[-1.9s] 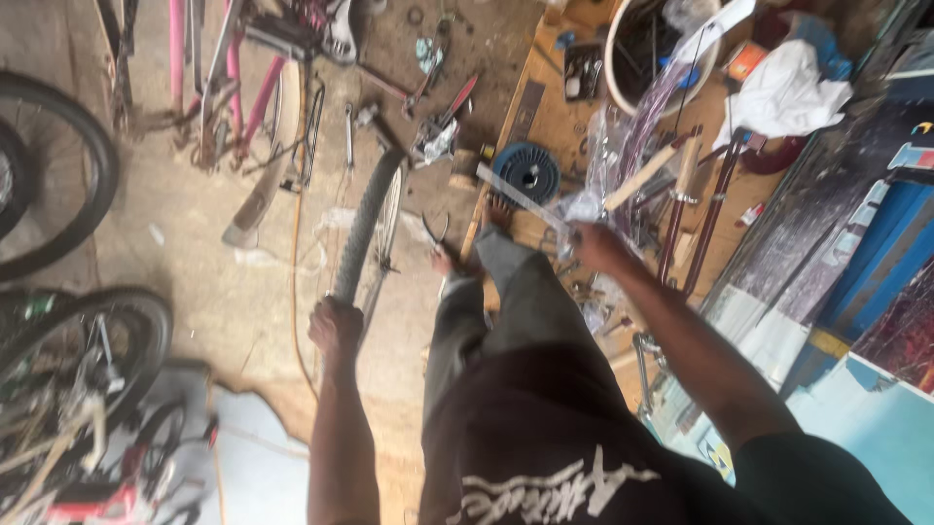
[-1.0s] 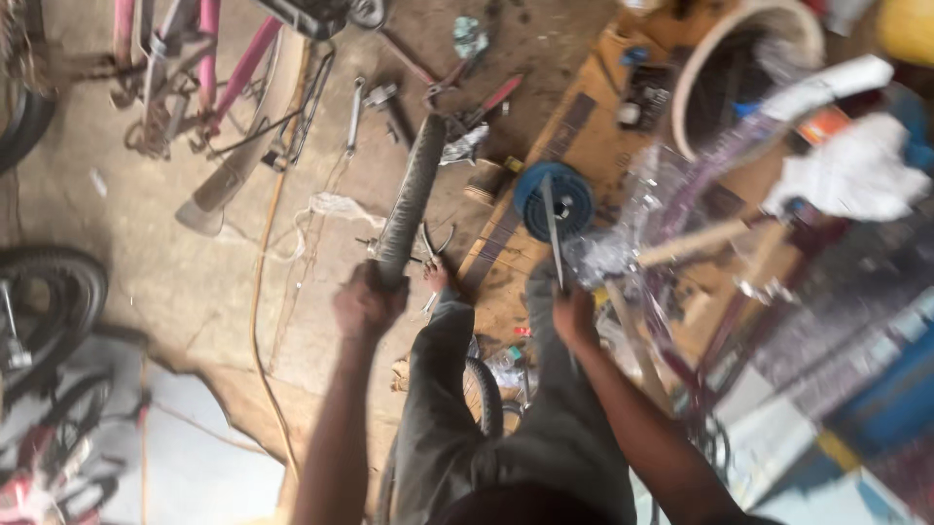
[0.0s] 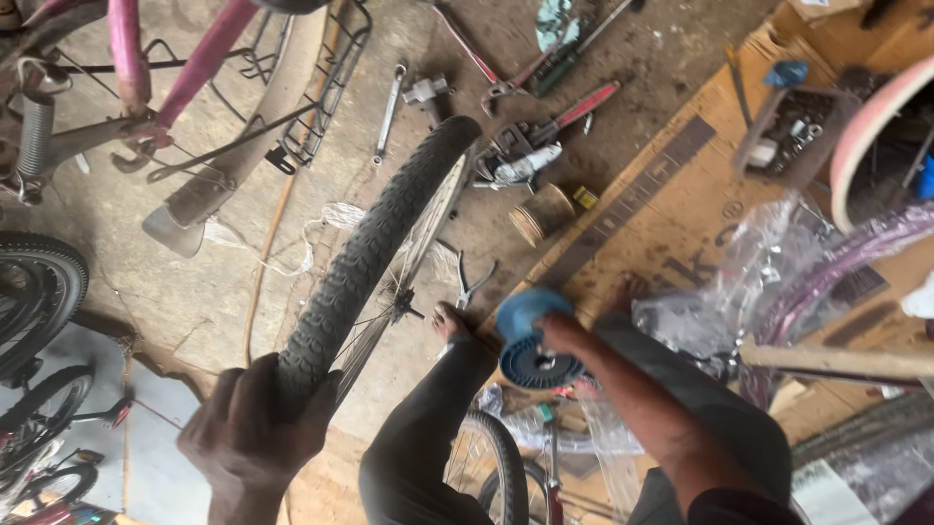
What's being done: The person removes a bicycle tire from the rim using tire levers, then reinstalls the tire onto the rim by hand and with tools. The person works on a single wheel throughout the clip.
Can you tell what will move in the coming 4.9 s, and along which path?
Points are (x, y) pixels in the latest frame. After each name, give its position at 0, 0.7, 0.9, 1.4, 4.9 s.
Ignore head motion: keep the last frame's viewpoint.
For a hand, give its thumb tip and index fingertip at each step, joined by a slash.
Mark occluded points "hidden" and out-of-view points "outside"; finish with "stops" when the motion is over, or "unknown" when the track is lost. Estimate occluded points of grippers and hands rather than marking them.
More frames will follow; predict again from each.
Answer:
bicycle wheel with knobby tire: (382, 277) (347, 291) (344, 322) (345, 358) (273, 385)
blue plastic spool: (540, 341) (541, 361) (541, 333) (530, 297) (530, 297)
left hand: (331, 369)/(276, 362) (294, 328)/(257, 330) (300, 361)/(269, 362) (263, 366)/(240, 369) (365, 350)/(379, 340)
right hand: (539, 350)/(531, 328) (485, 308)/(481, 299) (458, 284)/(454, 274) (521, 209)/(529, 173) (275, 438)/(187, 475)

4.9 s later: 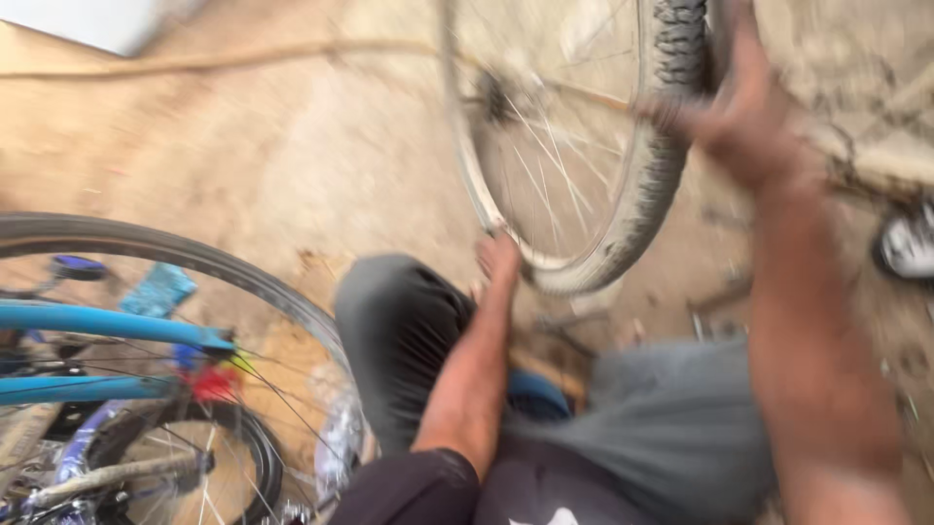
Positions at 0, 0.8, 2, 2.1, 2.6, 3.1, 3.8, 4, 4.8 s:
bicycle wheel with knobby tire: (562, 102) (576, 131) (645, 67) (640, 67) (617, 79) (616, 89) (635, 78) (643, 72) (629, 80)
left hand: (494, 214)/(492, 228) (553, 258)/(550, 271) (616, 186)/(640, 189) (620, 186)/(643, 189) (605, 200)/(623, 198) (614, 191)/(631, 199) (615, 190)/(635, 187) (622, 183)/(640, 188) (619, 183)/(638, 188)
right hand: (645, 114)/outside (595, 146)/(635, 70) (689, 70)/(708, 24) (686, 75)/(715, 20) (654, 98)/(693, 33) (657, 93)/(680, 49) (651, 100)/(705, 18) (662, 91)/(716, 17) (650, 106)/(711, 22)

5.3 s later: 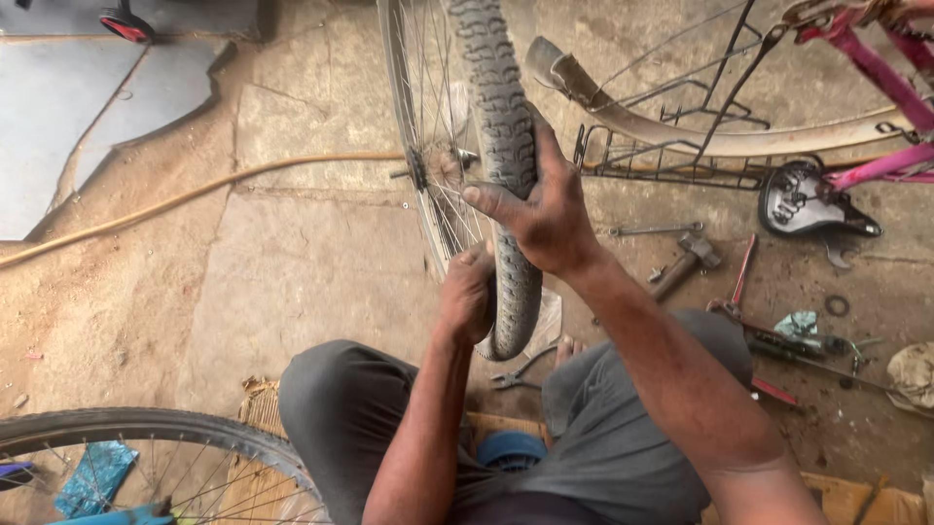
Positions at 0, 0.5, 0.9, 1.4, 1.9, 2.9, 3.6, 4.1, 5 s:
bicycle wheel with knobby tire: (464, 160) (471, 161) (462, 157) (466, 163) (459, 165) (443, 173) (441, 184) (332, 179) (349, 220)
left hand: (499, 244)/(518, 246) (496, 245)/(520, 245) (501, 249)/(522, 243) (498, 244)/(522, 244) (497, 248)/(518, 245) (503, 167)/(491, 166) (478, 154)/(406, 82) (243, 176)/(199, 135) (271, 172)/(196, 164)
right hand: (468, 190)/(503, 105) (477, 189)/(503, 118) (475, 189)/(498, 123) (479, 195)/(502, 125) (471, 202)/(492, 130) (562, 133)/(490, 170) (615, 129)/(577, 174) (613, 114)/(587, 145) (492, 130)/(507, 129)

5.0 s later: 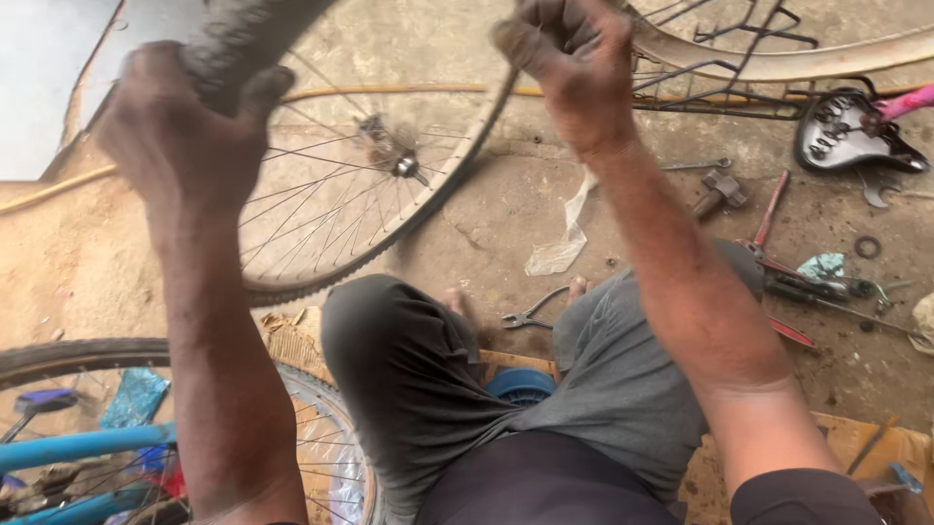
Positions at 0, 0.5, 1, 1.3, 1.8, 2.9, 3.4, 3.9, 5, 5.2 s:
bicycle wheel with knobby tire: (358, 139) (385, 91) (419, 81) (443, 72) (454, 56) (397, 87) (422, 76) (446, 66) (345, 89) (326, 69)
clear plastic wrapping strip: (571, 230) (571, 230) (571, 230) (585, 205) (579, 197) (542, 178) stops
left hand: (275, 84)/(196, 71) (325, 60)/(243, 34) outside (476, 10)/(412, 14) (538, 29)/outside (413, 29)/(366, 23) unknown

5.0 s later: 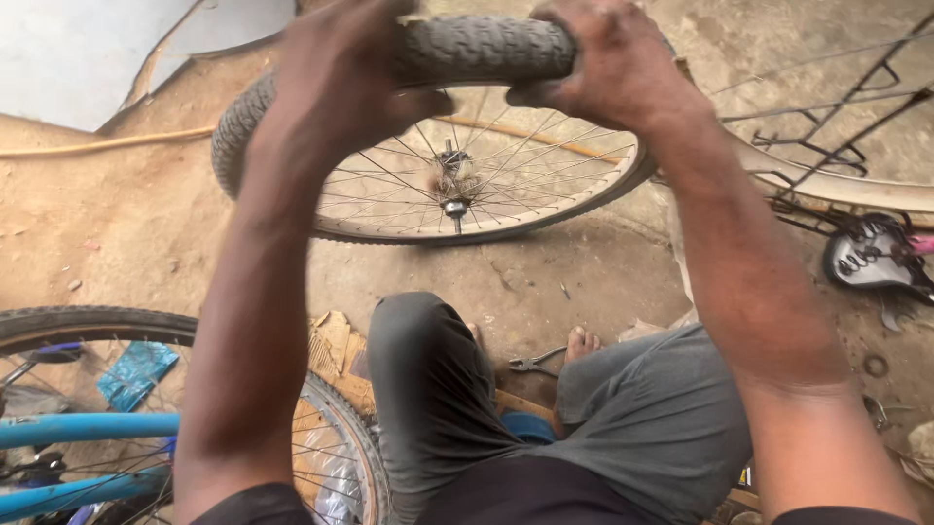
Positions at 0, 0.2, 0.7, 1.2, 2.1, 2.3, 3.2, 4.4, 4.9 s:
bicycle wheel with knobby tire: (450, 146) (435, 124) (448, 159) (427, 172) (474, 197) (471, 184) (450, 179) (489, 142) (487, 168)
left hand: (431, 110)/(404, 23) (433, 45)/outside (441, 147)/(396, 102) (388, 144)/(331, 101) (441, 195)/(431, 166) (429, 155)/(426, 139) (407, 165)/(342, 127) (488, 110)/(421, 76) (459, 130)/(392, 94)
right hand: (520, 97)/(537, 23) (478, 62)/outside (536, 164)/(550, 93) (671, 112)/(639, 120) (553, 180)/(586, 137) (533, 153)/(580, 120) (702, 77)/(656, 93) (525, 93)/(579, 34) (610, 54)/(615, 38)

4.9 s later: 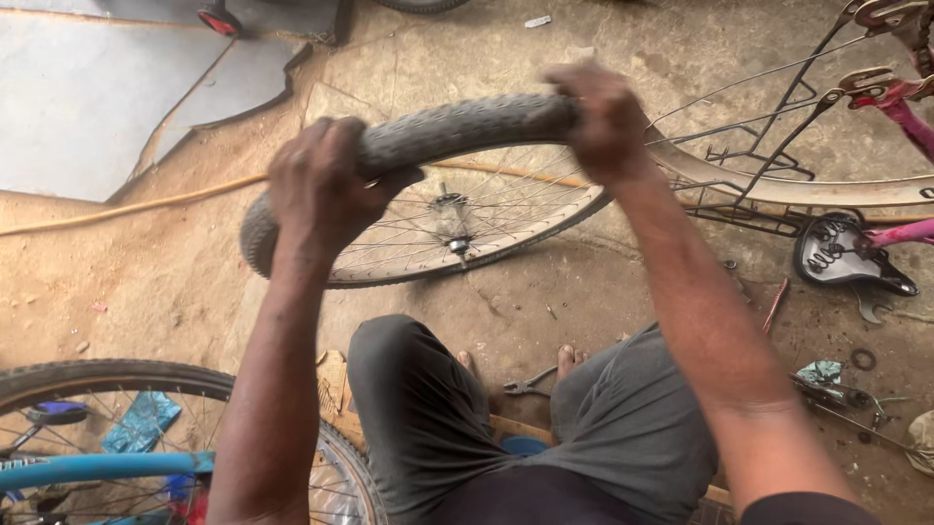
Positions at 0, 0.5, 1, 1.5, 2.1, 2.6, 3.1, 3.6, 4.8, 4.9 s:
bicycle wheel with knobby tire: (450, 197) (439, 221) (449, 150) (449, 173) (445, 214) (462, 198) (441, 171) (442, 198) (444, 162) (445, 161)
left hand: (420, 166)/(360, 141) (330, 223)/(263, 188) (408, 73)/(373, 66) (432, 150)/(385, 130) (394, 213)/(346, 181) (458, 167)/(421, 122) (429, 100)/(386, 83) (428, 171)/(383, 147) (437, 69)/(426, 71) (428, 73)/(420, 74)
right hand: (543, 94)/(549, 81) (647, 101)/(602, 125) (465, 67)/(506, 20) (472, 124)/(514, 89) (646, 124)/(613, 148) (502, 160)/(516, 75) (455, 111)/(500, 60) (456, 149)/(491, 113) (463, 83)/(503, 54) (453, 80)/(490, 52)

